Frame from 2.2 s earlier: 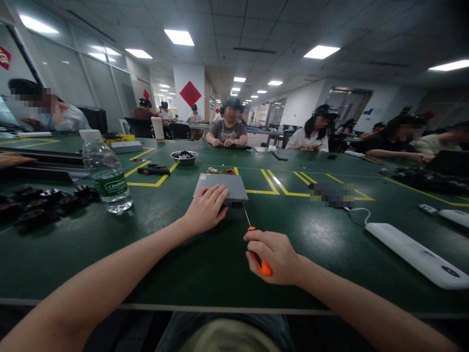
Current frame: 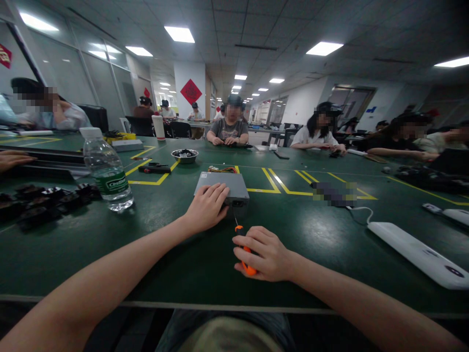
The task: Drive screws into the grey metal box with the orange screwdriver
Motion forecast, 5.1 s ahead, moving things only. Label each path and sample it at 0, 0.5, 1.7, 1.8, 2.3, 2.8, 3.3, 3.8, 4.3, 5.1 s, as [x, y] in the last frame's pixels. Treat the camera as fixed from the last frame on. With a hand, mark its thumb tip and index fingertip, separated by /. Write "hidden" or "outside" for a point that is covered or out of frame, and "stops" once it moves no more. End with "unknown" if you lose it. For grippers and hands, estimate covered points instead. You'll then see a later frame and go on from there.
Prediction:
orange and black screwdriver: [241, 237] [241, 238] [244, 232] [244, 232] [247, 226] [249, 224] [241, 231] [247, 228] [247, 226] [249, 224]
right hand: [237, 266]/[236, 254] [238, 275]/[236, 257] [244, 257]/[241, 257] [245, 255]/[241, 254] [249, 243]/[246, 245] [251, 240]/[246, 241] [239, 250]/[238, 249] [247, 243]/[240, 242] [249, 242]/[246, 244] [249, 240]/[247, 243]

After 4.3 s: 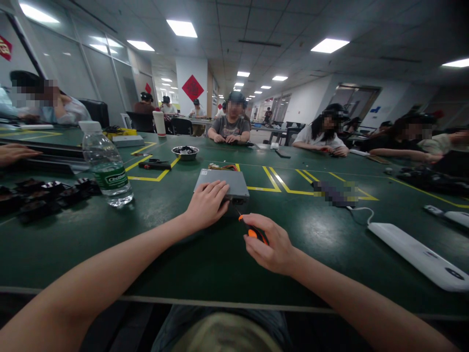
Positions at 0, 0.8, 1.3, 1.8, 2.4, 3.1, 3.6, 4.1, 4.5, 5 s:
orange and black screwdriver: [246, 224] [248, 222] [248, 224] [249, 223] [251, 224] [264, 222] stops
right hand: [248, 240]/[245, 241] [249, 238]/[246, 241] [247, 237]/[244, 223] [245, 237]/[246, 219] [246, 239]/[244, 240] [259, 233]/[255, 235] [259, 240]/[252, 240] [262, 236]/[255, 238] stops

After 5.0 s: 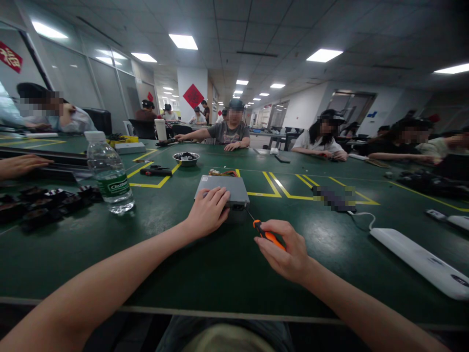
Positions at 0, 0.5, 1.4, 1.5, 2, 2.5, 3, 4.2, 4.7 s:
orange and black screwdriver: [262, 230] [263, 229] [261, 230] [260, 231] [260, 231] [253, 239] [259, 235] [261, 229] [261, 231]
right hand: [262, 241]/[256, 243] [263, 239]/[256, 239] [262, 242]/[255, 244] [257, 242]/[254, 248] [257, 245]/[257, 249] [248, 263]/[242, 262] [257, 248]/[255, 247] [262, 245]/[257, 246] [259, 242]/[255, 244]

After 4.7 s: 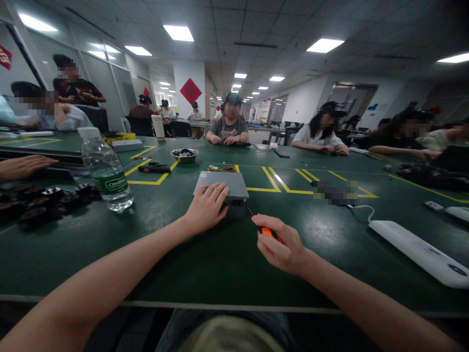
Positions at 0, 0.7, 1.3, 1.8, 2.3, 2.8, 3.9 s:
orange and black screwdriver: [260, 225] [255, 229] [246, 235] [243, 237] [240, 241] [241, 234] [241, 229]
right hand: [258, 236]/[255, 238] [251, 242]/[248, 244] [238, 259]/[238, 263] [235, 266]/[231, 269] [234, 275]/[231, 277] [238, 262]/[235, 265] [240, 254]/[235, 255]

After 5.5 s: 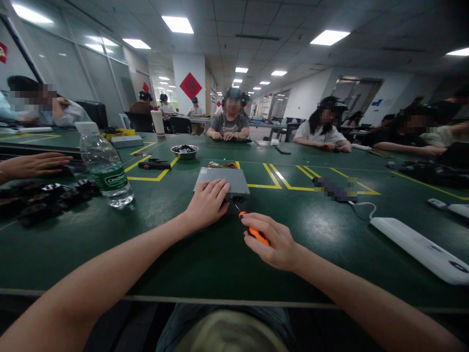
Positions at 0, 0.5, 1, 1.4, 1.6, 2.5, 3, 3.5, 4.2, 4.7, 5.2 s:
orange and black screwdriver: [248, 221] [244, 225] [247, 222] [248, 220] [248, 221] [246, 231] [244, 233] [262, 235] [260, 231] [260, 230] [256, 231]
right hand: [248, 238]/[243, 241] [243, 242]/[238, 241] [249, 236]/[245, 237] [248, 235]/[248, 236] [251, 233]/[247, 234] [241, 255]/[242, 250] [239, 255]/[239, 250] [257, 253]/[261, 256] [256, 248]/[259, 249] [258, 245]/[258, 241] [252, 243]/[250, 239]

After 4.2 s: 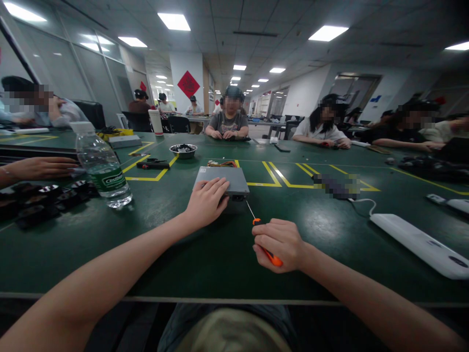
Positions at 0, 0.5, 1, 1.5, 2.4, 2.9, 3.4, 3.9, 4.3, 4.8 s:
right hand: [256, 246]/[259, 248] [258, 244]/[258, 240] [251, 242]/[250, 237] [253, 263]/[247, 240] [249, 241]/[249, 243] [269, 235]/[260, 231] [266, 233]/[266, 224] [262, 237]/[265, 228] [264, 239]/[262, 229] [261, 240]/[262, 226]

